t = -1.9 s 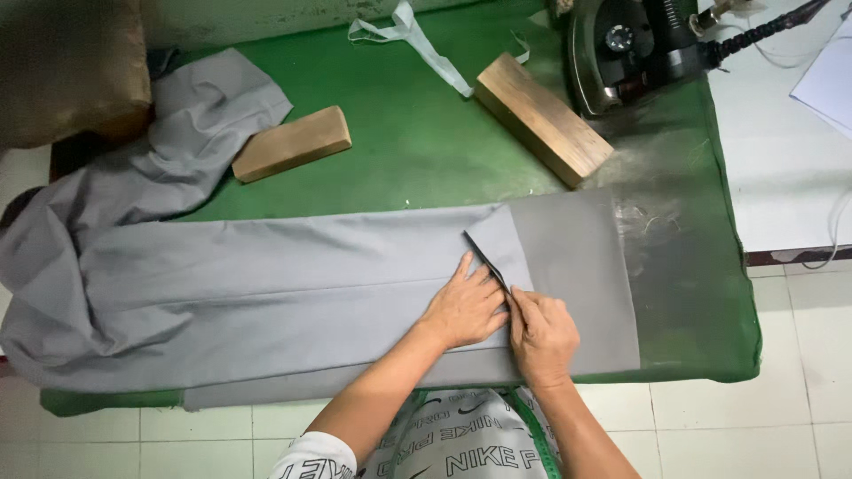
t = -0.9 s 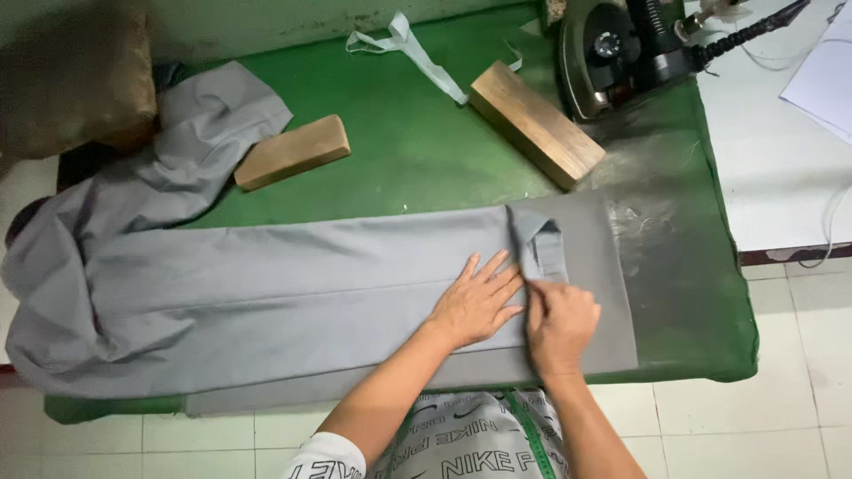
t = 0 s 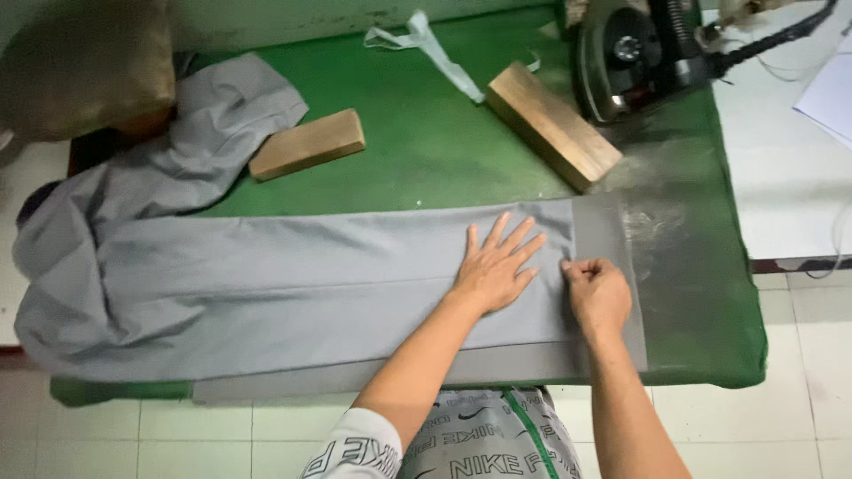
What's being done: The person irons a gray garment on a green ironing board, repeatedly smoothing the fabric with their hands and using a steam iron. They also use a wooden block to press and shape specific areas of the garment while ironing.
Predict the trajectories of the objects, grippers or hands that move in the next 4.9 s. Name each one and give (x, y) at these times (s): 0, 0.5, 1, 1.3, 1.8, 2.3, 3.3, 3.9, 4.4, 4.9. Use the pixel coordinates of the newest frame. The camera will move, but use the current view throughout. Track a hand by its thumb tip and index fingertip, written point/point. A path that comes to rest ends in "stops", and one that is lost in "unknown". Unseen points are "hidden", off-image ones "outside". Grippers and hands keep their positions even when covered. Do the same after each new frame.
black steam iron: (639, 57) (639, 57) (639, 57) (639, 57) (639, 57) (639, 57) (551, 309) (589, 302) (445, 287) (322, 326)
left hand: (534, 271)/(540, 238) (338, 282)/(331, 248) (333, 253)/(326, 223) (376, 289)/(371, 258) (233, 319)/(210, 300) (562, 313)/(557, 270) (478, 267)/(472, 231) (498, 291)/(483, 245) (298, 313)/(278, 277) (196, 398)/(190, 396)
right hand: (564, 268)/(576, 274) (477, 266)/(517, 232) (446, 240)/(477, 202) (431, 273)/(449, 237) (547, 280)/(589, 241) (650, 30)/outside (520, 265)/(556, 276) (558, 246)/(594, 266) (373, 306)/(404, 291) (246, 390)/(281, 363)

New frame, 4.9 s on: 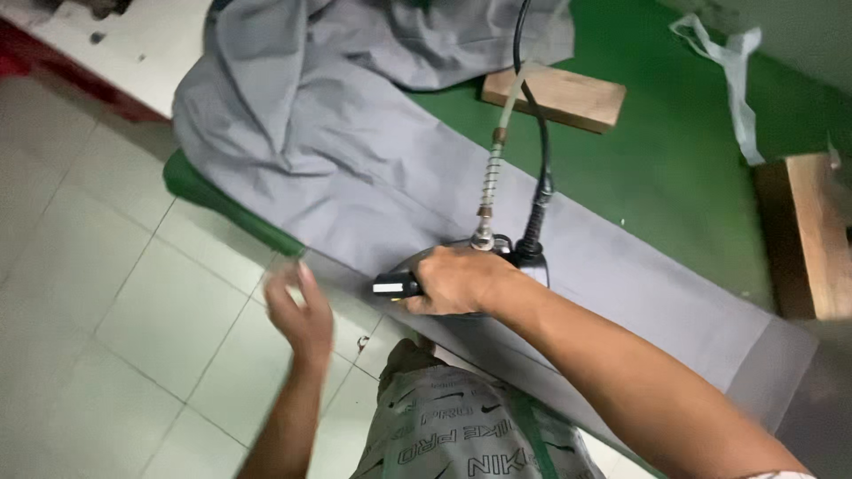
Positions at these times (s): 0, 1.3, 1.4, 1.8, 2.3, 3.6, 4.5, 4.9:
black steam iron: (466, 279) (650, 402) (638, 391) (626, 383) (689, 402) (425, 289) (556, 258) (600, 306)
left hand: (322, 273)/(318, 268) (689, 448)/(653, 436) (671, 433)/(619, 398) (648, 401)/(614, 377) outside (333, 222)/(325, 197) (473, 177)/(475, 142) (540, 273)/(548, 230)
right hand: (406, 310)/(436, 299) (606, 445)/(633, 405) (598, 437)/(617, 394) (580, 429)/(601, 384) (643, 426)/(665, 405) (358, 294)/(400, 284) (513, 214)/(538, 227) (571, 250)/(596, 267)

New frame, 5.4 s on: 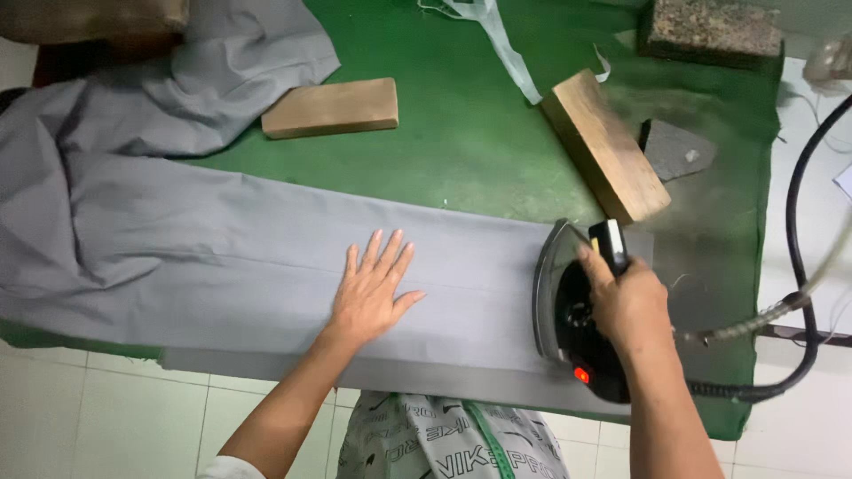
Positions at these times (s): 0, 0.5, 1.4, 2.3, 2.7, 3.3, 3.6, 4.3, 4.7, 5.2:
black steam iron: (592, 313) (601, 288) (394, 311) (452, 357) (518, 367) (510, 372) (474, 368) (644, 391) (677, 394) (631, 326)
thin wooden block: (330, 108) (330, 108) (330, 108) (330, 108) (340, 106) (262, 342) (306, 350) (478, 354) (533, 358) (520, 381)
left hand: (423, 293)/(412, 246) (423, 294)/(410, 245) (284, 304)/(261, 267) (232, 281)/(220, 267) (344, 134)/(343, 64) (267, 366)/(268, 318) (310, 379)/(318, 331) (483, 386)/(497, 346) (537, 387)/(555, 350) (516, 406)/(548, 383)
right hand: (582, 251)/(608, 277) (585, 220)/(602, 265) (323, 350)/(360, 329) (393, 398)/(429, 366) (478, 402)/(493, 372) (466, 419)/(498, 384) (408, 404)/(446, 368) (621, 398)/(625, 383) (666, 382)/(669, 382) (591, 307)/(629, 292)

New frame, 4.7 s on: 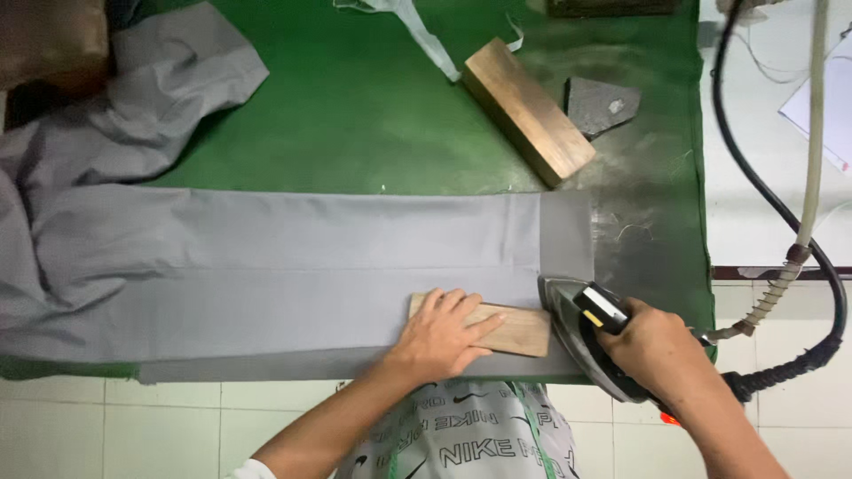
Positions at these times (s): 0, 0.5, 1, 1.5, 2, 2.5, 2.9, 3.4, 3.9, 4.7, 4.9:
black steam iron: (615, 339) (557, 275) (560, 265) (556, 301) (441, 336) (606, 338) (647, 336) (663, 168) (643, 151) (669, 165) (669, 165)
thin wooden block: (481, 325) (464, 347) (343, 263) (399, 328) (285, 327) (449, 326) (492, 322) (522, 317) (507, 314) (298, 330) (230, 298)
thick wooden block: (528, 110) (528, 110) (528, 110) (528, 110) (528, 110) (528, 110) (528, 110) (528, 110) (528, 110) (528, 110) (506, 99)
left hand: (487, 353)/(501, 315) (463, 372)/(492, 345) (361, 291)/(353, 253) (403, 351)/(418, 320) (295, 356)/(293, 313) (454, 355)/(463, 310) (498, 351)/(510, 307) (525, 347)/(548, 301) (497, 339)/(519, 304) (296, 357)/(300, 322) (243, 324)/(226, 289)
right hand: (601, 328)/(609, 329) (508, 260)/(554, 244) (521, 199)/(556, 226) (496, 304)/(526, 287) (414, 356)/(418, 356) (587, 353)/(586, 332) (618, 319)/(638, 313) (652, 111)/(676, 139) (651, 162)/(647, 143) (544, 226)/(558, 217) (499, 135)/(521, 89)

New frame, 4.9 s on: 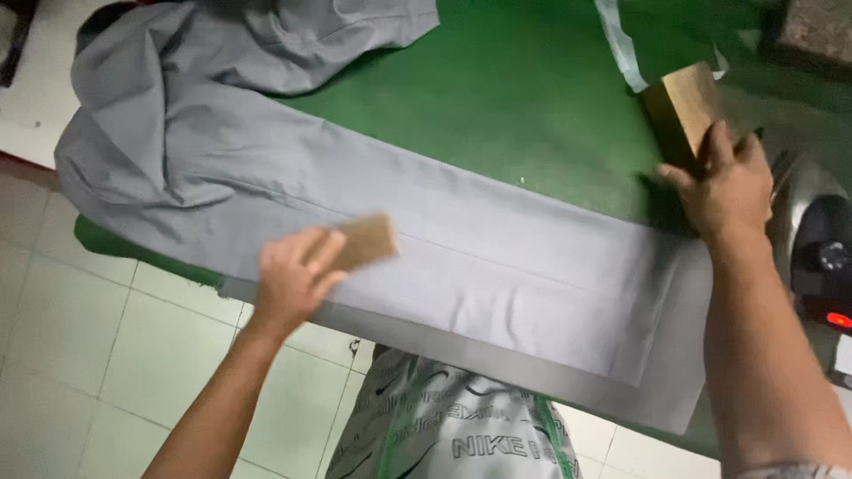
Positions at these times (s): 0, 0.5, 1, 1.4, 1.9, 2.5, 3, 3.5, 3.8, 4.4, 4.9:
thin wooden block: (339, 249) (279, 237) (279, 237) (279, 237) (279, 237) (279, 237) (279, 237) (349, 133) (382, 88) stops
thick wooden block: (692, 133) (418, 305) (623, 355) (601, 331) (488, 324) (630, 320) (640, 160) (646, 117) stops
left hand: (347, 279)/(341, 239) (346, 263)/(340, 223) (498, 329)/(499, 287) (522, 337)/(533, 291) (389, 284)/(393, 244) (437, 296)/(425, 246) (470, 300)/(461, 260) (372, 162)/(370, 104) (353, 139)/(349, 98) (177, 237)/(170, 258) (198, 247)/(183, 257)
right hand: (668, 168)/(718, 127) (418, 324)/(413, 297) (600, 380)/(637, 350) (608, 360)/(618, 332) (489, 348)/(480, 322) (628, 366)/(637, 325) (630, 192)/(653, 159) (679, 290)/(685, 296) (647, 306)/(667, 321) (669, 299)/(669, 316) (674, 305)/(675, 322)

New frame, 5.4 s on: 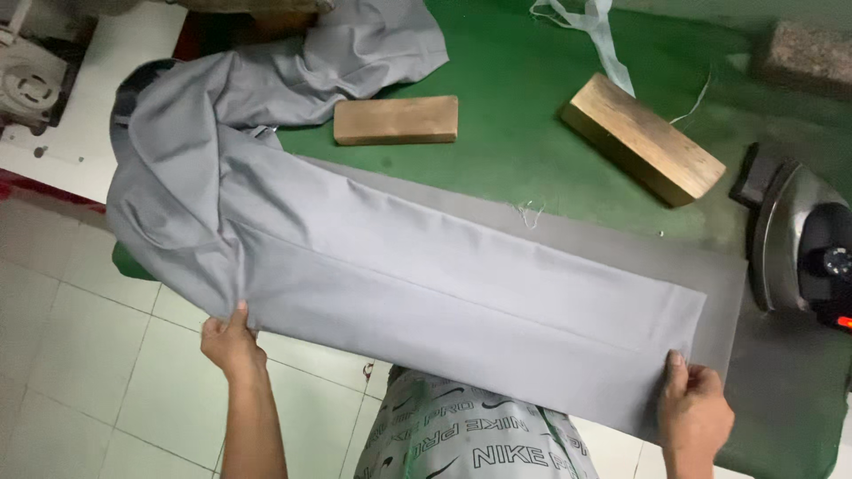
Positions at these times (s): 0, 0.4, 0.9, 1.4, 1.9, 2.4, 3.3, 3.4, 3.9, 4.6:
gray trousers: (306, 246) (309, 243) (301, 237) (303, 242) (303, 242) (303, 242) (303, 242) (303, 242) (303, 242) (281, 231)
black steam iron: (809, 249) (809, 249) (809, 249) (851, 261) (488, 293) (357, 218) (411, 245) (421, 248) (463, 250) (393, 197)
left hand: (241, 300)/(221, 312) (412, 287)/(411, 250) (360, 284)/(351, 253) (524, 352)/(529, 308) (394, 231)/(390, 198) (351, 217)/(350, 184) (411, 239)/(409, 202) (411, 237)/(409, 203) (416, 234)/(412, 203) (348, 188)/(339, 171)
right hand: (680, 354)/(684, 374) (664, 333)/(705, 329) (632, 317)/(686, 298) (842, 210)/(820, 232) (454, 301)/(492, 279) (348, 216)/(397, 201) (423, 213)/(465, 228) (436, 216)/(475, 231) (444, 219)/(480, 236) (337, 194)/(376, 191)

